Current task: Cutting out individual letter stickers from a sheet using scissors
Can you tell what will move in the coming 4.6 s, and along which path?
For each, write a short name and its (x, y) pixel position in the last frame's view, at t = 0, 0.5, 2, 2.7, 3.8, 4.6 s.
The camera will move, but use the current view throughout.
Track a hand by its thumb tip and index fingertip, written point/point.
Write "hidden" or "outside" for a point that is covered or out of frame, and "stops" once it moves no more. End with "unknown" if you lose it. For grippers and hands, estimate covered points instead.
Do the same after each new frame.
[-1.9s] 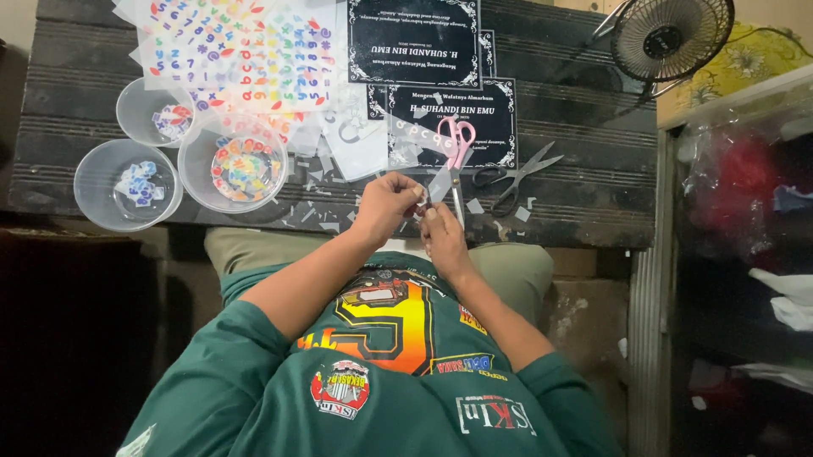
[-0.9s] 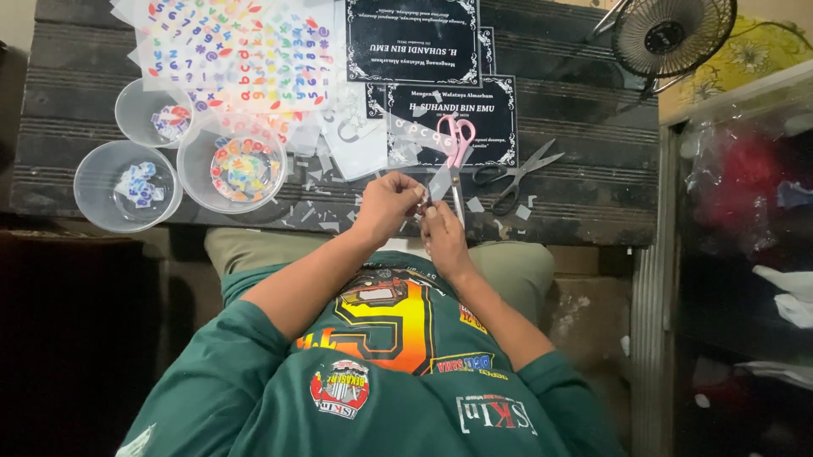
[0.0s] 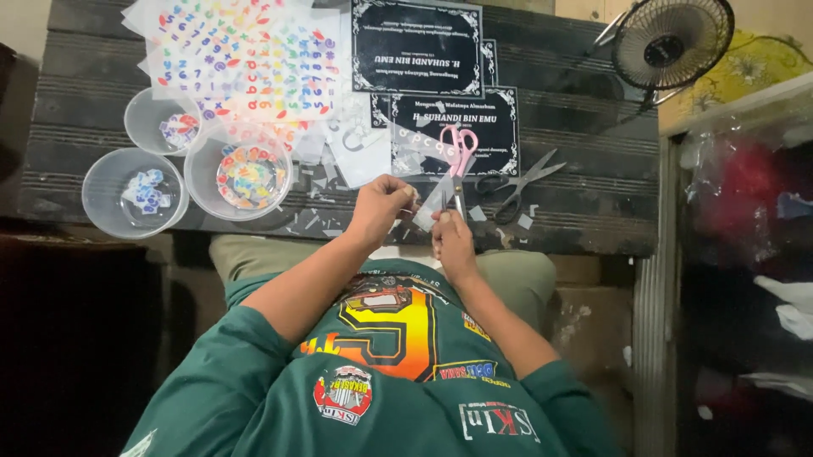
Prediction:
small metal thread snips: (443, 209) (456, 213) (457, 209) (461, 213) (440, 236) (501, 232)
sticker strip with red letters: (426, 142) (426, 142) (421, 141) (378, 164) (409, 214) (478, 208)
tiny cut-out sticker: (414, 199) (341, 181) hidden hidden hidden hidden
left hand: (411, 192)/(412, 193) (338, 185)/(337, 172) (426, 189)/(427, 160) (378, 173)/(372, 145) (398, 206)/(397, 198) (347, 211)/(343, 185)
right hand: (440, 219)/(429, 220) (452, 226)/(442, 233) (462, 224)/(451, 229) (459, 224)/(452, 224) (422, 244)/(429, 229) (487, 225)/(493, 224)

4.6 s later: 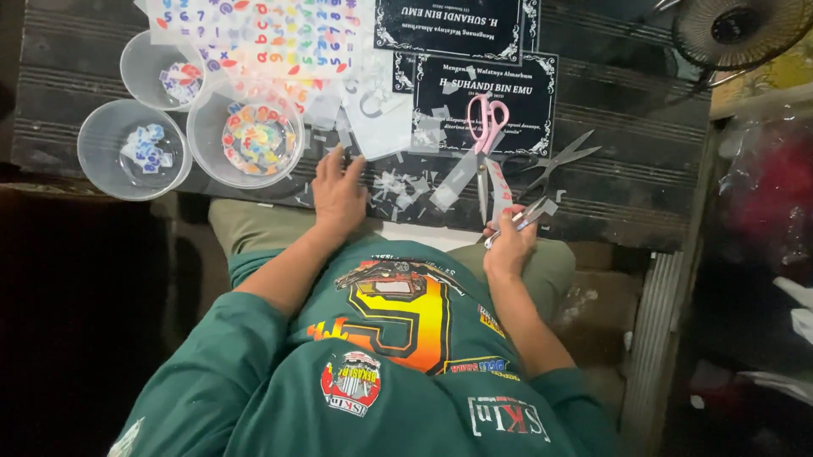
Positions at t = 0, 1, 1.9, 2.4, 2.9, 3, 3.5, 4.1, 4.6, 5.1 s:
small metal thread snips: (522, 220) (506, 214) (506, 217) (505, 213) (494, 211) (484, 209) (454, 222) (470, 204) (453, 218) (454, 208)
sticker strip with red letters: (499, 190) (484, 185) (483, 189) (481, 190) (475, 187) (472, 184) (434, 182) (425, 176) (427, 177) (427, 162)
left hand: (360, 185)/(358, 158) (374, 189)/(369, 183) (371, 173)/(373, 168) (380, 197)/(369, 164) (393, 197)/(387, 160) (420, 210)/(415, 195) (429, 183)/(429, 179) (426, 182)/(421, 170) (430, 177)/(430, 173) (409, 169)/(417, 161)
right hand: (507, 211)/(515, 210) (491, 211)/(494, 208) (490, 214)/(493, 211) (488, 212)/(490, 210) (476, 208)/(479, 207) (466, 213)/(468, 205) (443, 226)/(436, 222) (464, 212)/(454, 206) (431, 219)/(438, 207) (459, 208)/(438, 211)

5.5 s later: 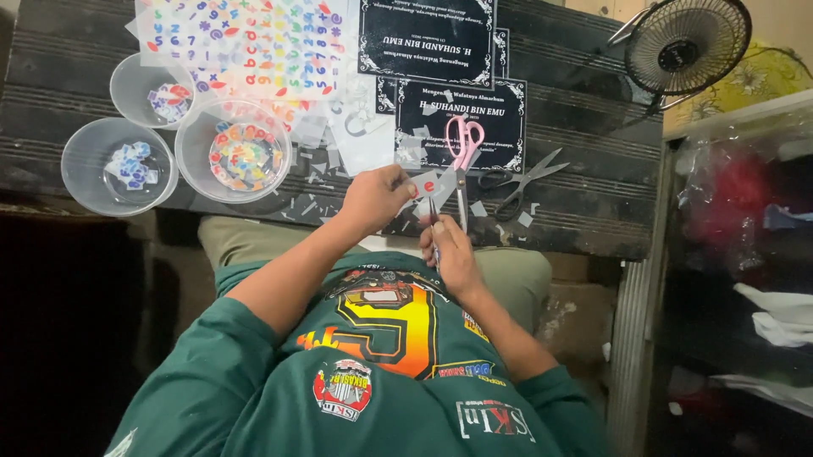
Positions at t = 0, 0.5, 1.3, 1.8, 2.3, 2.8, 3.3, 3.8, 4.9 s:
sticker strip with red letters: (414, 189) (419, 191) (424, 202) (424, 203) (425, 204) stops
left hand: (411, 189)/(405, 188) (417, 191)/(413, 195) (422, 196)/(418, 204) stops

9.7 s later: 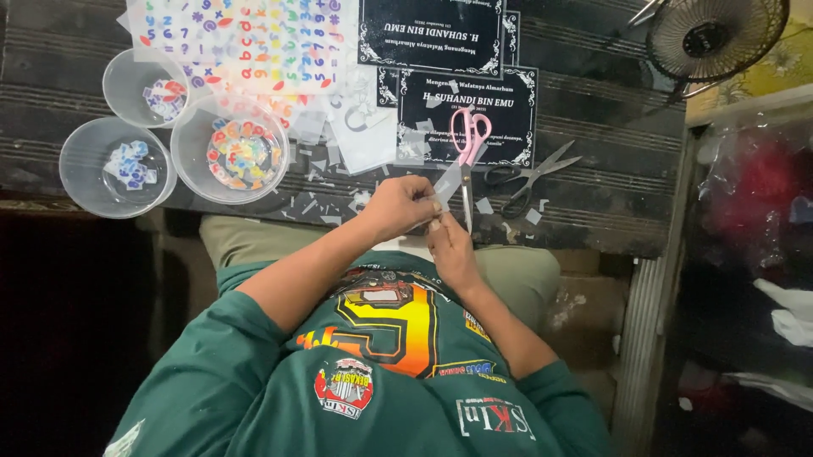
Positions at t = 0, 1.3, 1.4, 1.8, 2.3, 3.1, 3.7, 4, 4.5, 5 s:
sticker strip with red letters: (427, 213) (419, 204) (421, 204) (422, 210) (420, 210) (427, 218) (427, 220) (425, 223) (423, 226) (415, 235)
left hand: (435, 209)/(432, 207) (416, 192)/(425, 182) (419, 192)/(429, 173) (420, 199)/(427, 185) (423, 198)/(422, 189) (427, 207)/(428, 199) (436, 214)/(437, 200) (437, 210)/(437, 203) (433, 215)/(436, 213) (431, 218)/(434, 217)
right hand: (438, 217)/(432, 243) (447, 224)/(428, 224) (448, 224)/(428, 224) (447, 227)/(427, 230) (445, 226)/(426, 233) (445, 221)/(435, 245) (442, 221)/(434, 244) (439, 222)/(433, 248) stops

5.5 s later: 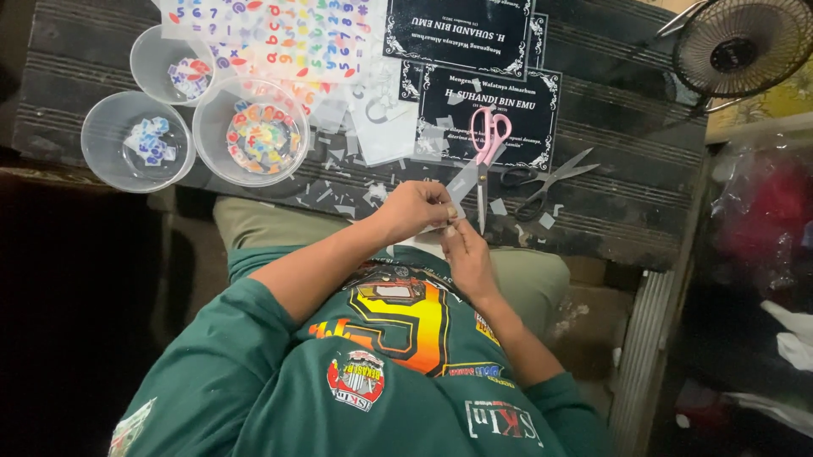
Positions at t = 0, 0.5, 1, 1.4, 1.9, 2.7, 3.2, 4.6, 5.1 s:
small metal thread snips: (452, 227) (479, 204) (501, 210) (501, 215) (500, 213) (514, 212) (506, 212) (468, 208) (470, 208)
sticker strip with red letters: (432, 231) (427, 196) (426, 147) (427, 129) stops
red letter e sticker piece: hidden (465, 210) (475, 210) (474, 211) (475, 208) (480, 206) (462, 203) (464, 191) (466, 189)
left hand: (451, 212)/(451, 215) (435, 187)/(436, 190) (411, 146)/(418, 134) (448, 164)/(443, 132) outside (469, 224)/(461, 202) (460, 202)/(460, 208) (460, 189)/(459, 186) (464, 190)/(461, 189)
right hand: (454, 225)/(445, 248) (464, 210)/(457, 211) (479, 210)/(483, 203) (478, 215)/(482, 208) (481, 208)/(483, 204) (484, 207)/(495, 200) (474, 210)/(480, 207) (471, 213)/(452, 227) (473, 212)/(455, 230)

